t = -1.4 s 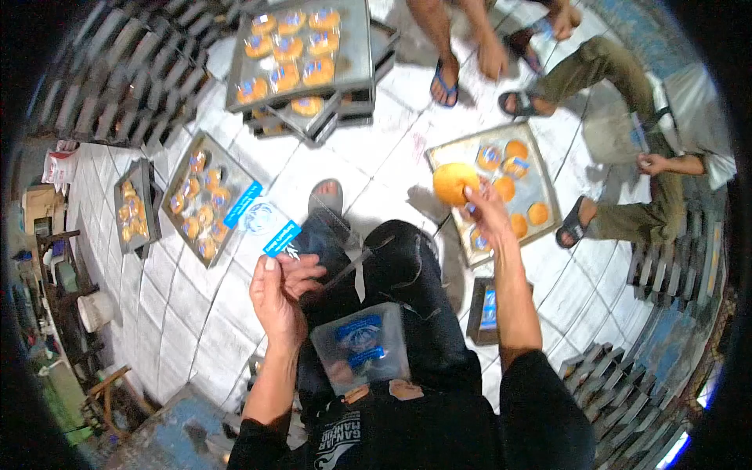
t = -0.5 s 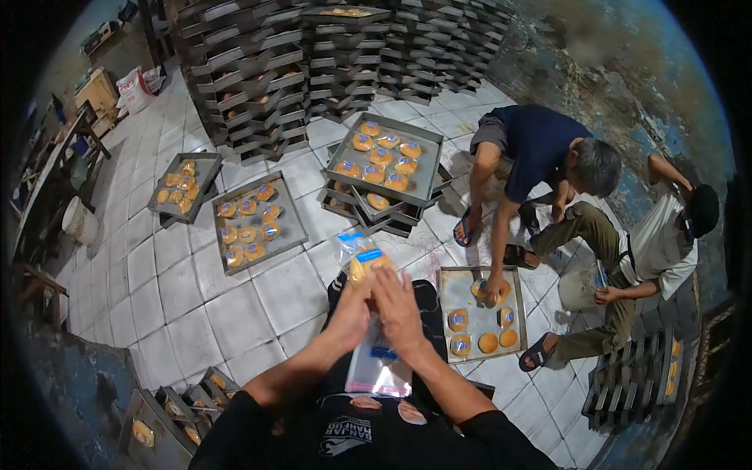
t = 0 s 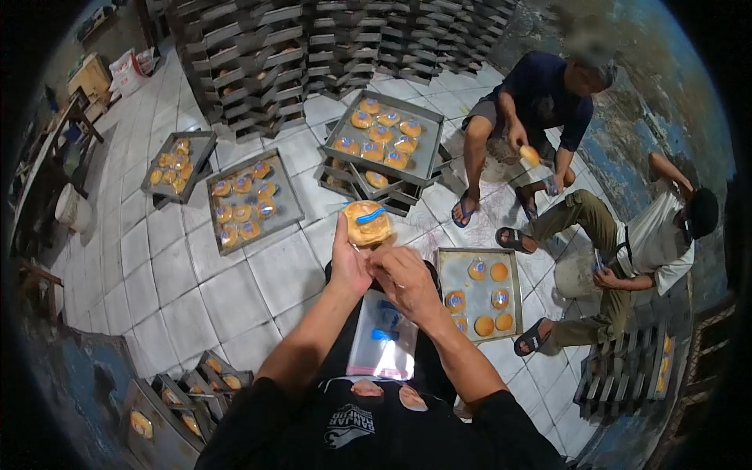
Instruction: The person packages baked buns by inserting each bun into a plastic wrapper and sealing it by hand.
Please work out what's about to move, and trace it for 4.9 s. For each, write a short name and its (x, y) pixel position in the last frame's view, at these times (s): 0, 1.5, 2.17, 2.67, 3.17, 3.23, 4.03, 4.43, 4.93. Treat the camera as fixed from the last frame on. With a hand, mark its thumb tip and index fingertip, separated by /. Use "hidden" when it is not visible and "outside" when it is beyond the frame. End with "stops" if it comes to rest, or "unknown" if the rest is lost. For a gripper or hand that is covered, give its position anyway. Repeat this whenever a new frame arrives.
round golden bun: (367, 223) (332, 243) (373, 265) (368, 253) (423, 274) (446, 266) (455, 267) stops
clear wrapper with blue label: (368, 222) (334, 243) (373, 261) (368, 253) (424, 273) (445, 267) (455, 266) stops
round golden bun: (484, 325) (484, 325) (484, 325) (484, 325) (484, 325) (484, 325) (484, 325) (483, 323) (469, 320)
clear wrapper with blue label: hidden hidden hidden hidden (396, 319) (396, 319) (389, 241) (377, 220) (380, 217)
left hand: (338, 214)/(373, 209) (311, 223)/(342, 221) (344, 230)/(353, 241) (336, 248)/(340, 261) (377, 267)/(373, 248) (380, 275)/(374, 248) (382, 259)/(381, 267) (373, 235)/(370, 239) (378, 232)/(372, 234)
right hand: (377, 275)/(374, 260) (379, 301)/(384, 288) (405, 235)/(405, 250) (404, 258)/(406, 278) (437, 280)/(449, 269) (453, 277)/(470, 266) (453, 322)/(451, 327) (484, 322)/(485, 327) (465, 317)/(477, 319)

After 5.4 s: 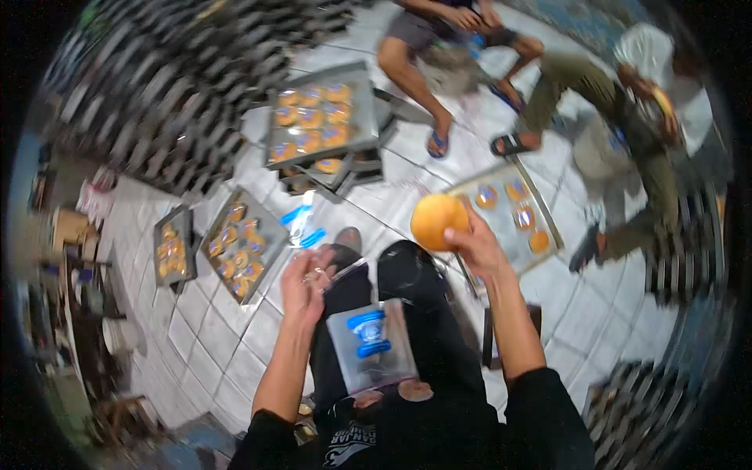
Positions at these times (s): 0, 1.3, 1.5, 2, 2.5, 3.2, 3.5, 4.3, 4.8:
round golden bun: (439, 221) (283, 272) (271, 275) (278, 298) (308, 304) (328, 302) (389, 277) (516, 262) (516, 262)
clear wrapper with blue label: (304, 227) (292, 266) (275, 270) (281, 293) (311, 302) (329, 300) (389, 274) (516, 262) (516, 262)
left hand: (303, 251)/(312, 254) (271, 274)/(280, 257) (254, 270)/(281, 249) (238, 295)/(271, 273) (267, 283)/(284, 279) (297, 315)/(305, 323) (319, 303)/(319, 293) (340, 344)/(327, 334) (339, 359)/(338, 350)
right hand: (445, 234)/(445, 210) (311, 305)/(286, 284) (296, 327)/(284, 312) (315, 335)/(311, 317) (304, 287)/(314, 283) (350, 311)/(363, 322) (388, 303)/(399, 273) (370, 322)/(372, 296) (358, 358)/(351, 330)

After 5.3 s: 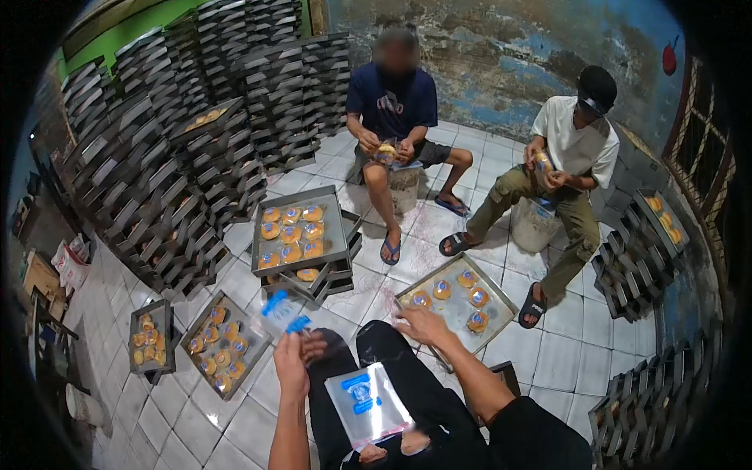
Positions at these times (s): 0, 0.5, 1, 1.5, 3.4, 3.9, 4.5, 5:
clear wrapper with blue label: (287, 315) (310, 306) (309, 302) (296, 309) (302, 305) (306, 305) stops
small metal tin holding wrappers: (503, 381) (503, 381) (503, 381) (503, 381) (503, 381) (493, 388) (501, 384) (514, 404)
left hand: (299, 332)/(311, 337) (310, 318)/(319, 322) (307, 318)/(316, 321) (299, 325)/(309, 328) (309, 323)/(315, 325) (312, 324)/(318, 326) stops
right hand: (395, 321)/(396, 312) (349, 323)/(353, 321) (354, 324)/(358, 318) (365, 347)/(368, 323) (485, 345)/(495, 334) (504, 366)/(514, 357) (473, 386)/(475, 378) (447, 362)/(451, 355)

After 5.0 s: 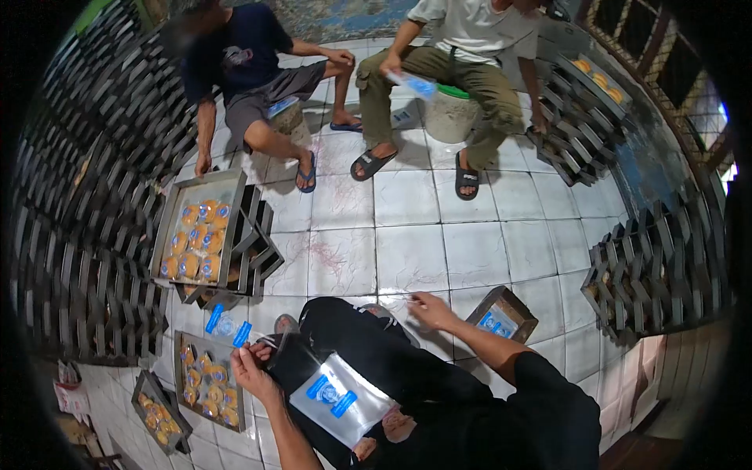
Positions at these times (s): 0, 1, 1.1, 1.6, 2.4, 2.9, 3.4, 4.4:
clear wrapper with blue label: (229, 328) (223, 334) (222, 336) stops
right hand: (408, 311)/(410, 300) (335, 343)/(329, 321) (335, 343)/(329, 321) (334, 343)/(328, 321) (333, 343)/(329, 322) (334, 342)/(328, 322) (334, 342)/(329, 322) (347, 264)/(354, 253)

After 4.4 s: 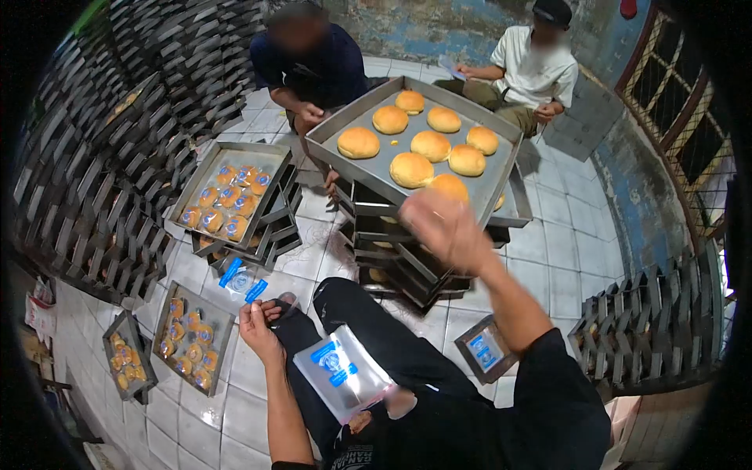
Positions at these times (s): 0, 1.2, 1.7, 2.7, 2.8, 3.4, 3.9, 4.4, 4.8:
clear wrapper with blue label: (243, 282) (283, 270) (278, 282) (294, 316) (298, 311) (300, 322) (293, 326) (409, 198) (444, 190)
round golden bun: (448, 189) (321, 298) (276, 299) (286, 318) (293, 316) (298, 328) (291, 328) (409, 202) (445, 193)
left hand: (253, 304)/(261, 302) (268, 283)/(285, 285) (265, 314)/(270, 294) (245, 321)/(256, 307) (248, 317)/(261, 307) (246, 314)/(258, 319) (260, 351)/(269, 356) (298, 322)/(283, 302) (324, 375)/(320, 364)
right hand: (406, 225)/(411, 220) (331, 320)/(320, 310) (301, 330)/(274, 308) (284, 315)/(282, 305) (280, 306)/(280, 299) (271, 300)/(288, 311) (301, 327)/(319, 339) (418, 233)/(424, 188) (364, 353)/(358, 342)

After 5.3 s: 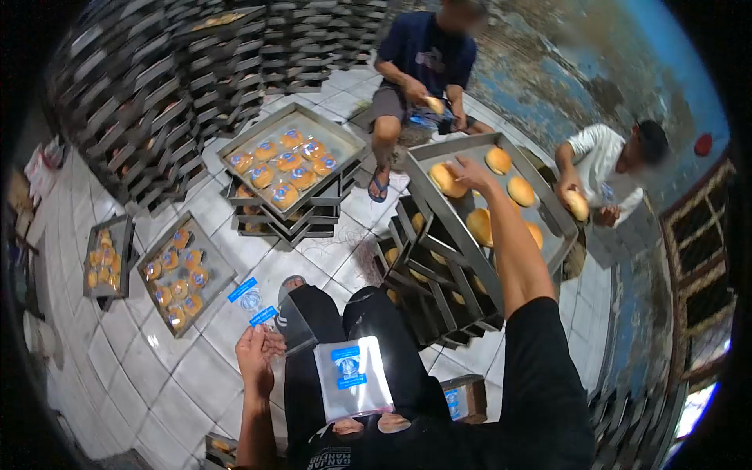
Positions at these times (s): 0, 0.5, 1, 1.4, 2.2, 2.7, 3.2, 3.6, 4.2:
round golden bun: (448, 180) (475, 185) (344, 313) (306, 298) (275, 298) (267, 306) (236, 304) (243, 303) (260, 309)
clear wrapper with blue label: (255, 304) (259, 263) (323, 274) (304, 291) (274, 302) (267, 310) (234, 306) (243, 306) (259, 312)
left hand: (258, 325)/(268, 329) (266, 289)/(275, 285) (314, 283)/(335, 283) (291, 313)/(303, 292) (239, 298)/(269, 277) (231, 308)/(258, 287) (206, 306)/(226, 283) (215, 308)/(235, 284) (222, 317)/(246, 289)
right hand: (445, 162)/(455, 155) (484, 195)/(481, 178) (359, 334)/(356, 320) (329, 338)/(311, 309) (327, 365)/(325, 355) (340, 340)/(339, 336) (358, 347)/(356, 333) (348, 347)/(343, 339) (365, 323)/(362, 308)

